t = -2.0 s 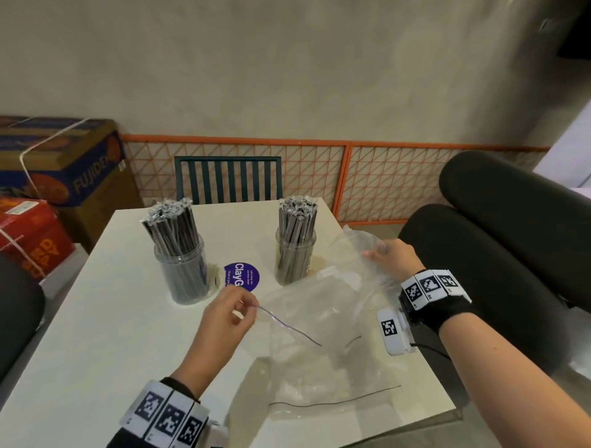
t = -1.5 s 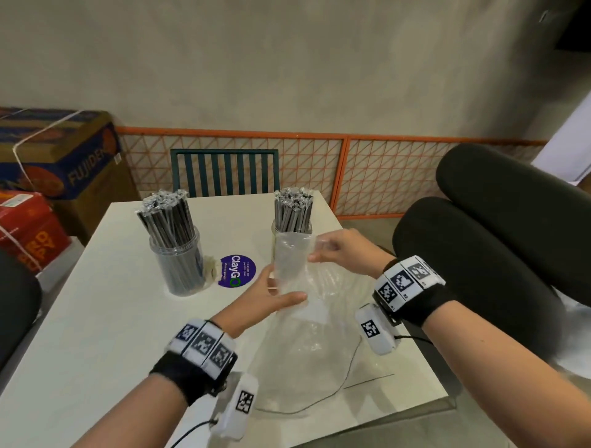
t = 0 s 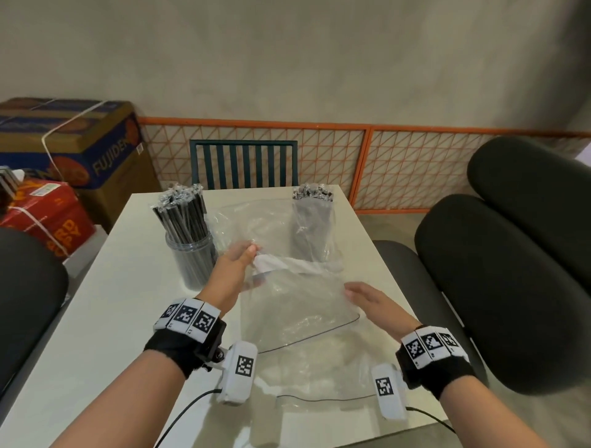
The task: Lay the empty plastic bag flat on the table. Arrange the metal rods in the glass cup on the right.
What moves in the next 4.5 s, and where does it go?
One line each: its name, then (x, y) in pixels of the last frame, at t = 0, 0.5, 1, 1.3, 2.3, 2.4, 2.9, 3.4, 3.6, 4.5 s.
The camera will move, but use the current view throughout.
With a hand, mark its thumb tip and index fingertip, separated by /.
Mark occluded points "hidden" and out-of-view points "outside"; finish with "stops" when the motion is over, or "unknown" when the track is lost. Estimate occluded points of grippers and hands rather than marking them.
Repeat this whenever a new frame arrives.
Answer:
clear plastic zip bag: (286, 277) (312, 295) (334, 327) (332, 334) (335, 339) stops
bundle of wrapped metal rods: (312, 220) (312, 220) (312, 220) (312, 220) (312, 220) (312, 220) (312, 208) (312, 212) (317, 203) (316, 211)
left hand: (256, 245)/(263, 248) (279, 293)/(280, 295) (289, 317)/(280, 314) (312, 322)/(298, 280) (302, 239)/(281, 213) (304, 225)/(276, 200) (307, 202)/(304, 190) (328, 215)/(291, 187) (315, 204)/(300, 175) (323, 211)/(295, 188)
right hand: (344, 292)/(339, 291) (354, 305)/(350, 304) (373, 317)/(386, 312) (346, 339)/(358, 287) (327, 244)/(342, 225) (315, 236)/(341, 207) (315, 210)/(320, 196) (317, 225)/(318, 200) (319, 205)/(324, 185) (319, 228)/(322, 196)

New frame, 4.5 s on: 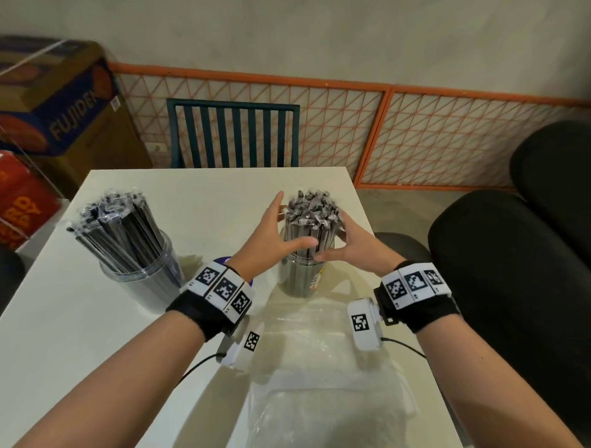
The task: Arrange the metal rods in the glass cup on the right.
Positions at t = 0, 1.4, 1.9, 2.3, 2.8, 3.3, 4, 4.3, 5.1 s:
left hand: (318, 238)/(282, 192) (318, 243)/(303, 194) (301, 241)/(283, 186) (316, 221)/(298, 187) (312, 236)/(303, 195) (308, 246)/(290, 193) (314, 248)/(289, 189) (320, 241)/(297, 198) (327, 247)/(300, 185)
right hand: (311, 256)/(320, 206) (283, 249)/(334, 194) (308, 246)/(349, 198) (307, 223)/(329, 186) (289, 238)/(333, 195) (300, 257)/(329, 205) (307, 256)/(338, 204) (308, 239)/(325, 203) (298, 247)/(333, 197)

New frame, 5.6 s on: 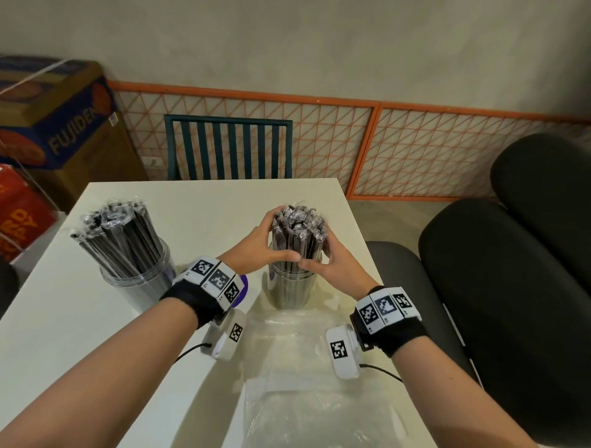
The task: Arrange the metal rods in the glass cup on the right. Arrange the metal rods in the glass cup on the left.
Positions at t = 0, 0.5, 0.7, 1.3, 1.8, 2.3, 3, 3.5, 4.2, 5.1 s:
left hand: (303, 256)/(289, 208) (312, 259)/(289, 206) (310, 260)/(285, 208) (264, 297)/(253, 264) (97, 263)/(80, 228) (128, 233)/(114, 189) (114, 235)/(124, 204) (131, 241)/(136, 221) (141, 258)/(118, 219) (117, 256)/(126, 228)
right hand: (296, 261)/(317, 217) (298, 257)/(312, 219) (296, 261)/(314, 225) (302, 312)/(302, 311) (111, 273)/(159, 207) (113, 238)/(125, 205) (122, 247)/(129, 217) (124, 255)/(138, 216) (118, 271)/(138, 217) (125, 254)/(134, 216)

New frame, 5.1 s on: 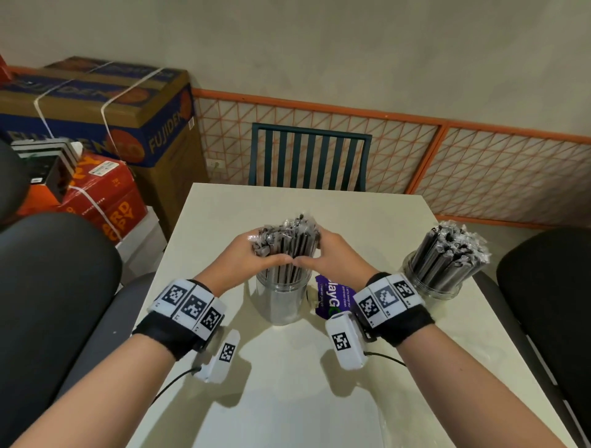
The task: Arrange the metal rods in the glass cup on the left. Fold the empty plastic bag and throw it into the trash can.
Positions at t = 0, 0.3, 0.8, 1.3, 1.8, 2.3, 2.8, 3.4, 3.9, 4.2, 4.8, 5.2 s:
clear plastic zip bag: (411, 411) (411, 411) (411, 411) (411, 411) (411, 411) (411, 411) (411, 411) (414, 367) outside (422, 409) (439, 379) (436, 389)
clear plastic zip bag: outside outside outside outside outside outside outside (449, 424) outside outside (487, 433) outside
bundle of wrapped metal rods: (285, 254) (284, 260) (284, 260) (284, 263) (284, 264) (286, 268) stops
left hand: (292, 260)/(290, 234) (295, 278)/(281, 235) (304, 265)/(292, 235) (294, 276)/(278, 239) (287, 285)/(272, 239) (270, 338)/(265, 325) (398, 402)/(356, 391) (416, 433)/(422, 419) outside outside (513, 443)/(500, 412) outside
right hand: (292, 259)/(293, 222) (288, 284)/(293, 233) (286, 264)/(290, 235) (288, 283)/(299, 231) (300, 284)/(303, 238) (366, 324)/(356, 300) (530, 418)/(541, 404) (535, 435)/(511, 409) (556, 420)/outside outside/(574, 327) (550, 432)/(492, 408) outside

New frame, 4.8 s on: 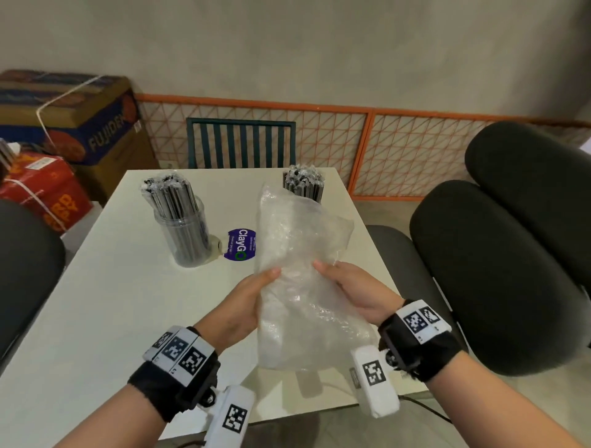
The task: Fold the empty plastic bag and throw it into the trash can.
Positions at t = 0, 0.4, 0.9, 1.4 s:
clear plastic zip bag: (303, 282) (286, 280) (301, 298) (302, 233)
clear plastic zip bag: (303, 291) (286, 289) (301, 300) (306, 234)
left hand: (286, 272)/(296, 266) (279, 278)/(280, 266) (289, 298)/(293, 284) (305, 241)/(308, 238)
right hand: (310, 263)/(298, 269) (314, 274)/(306, 257) (313, 257)/(303, 248) (310, 238)/(320, 209)

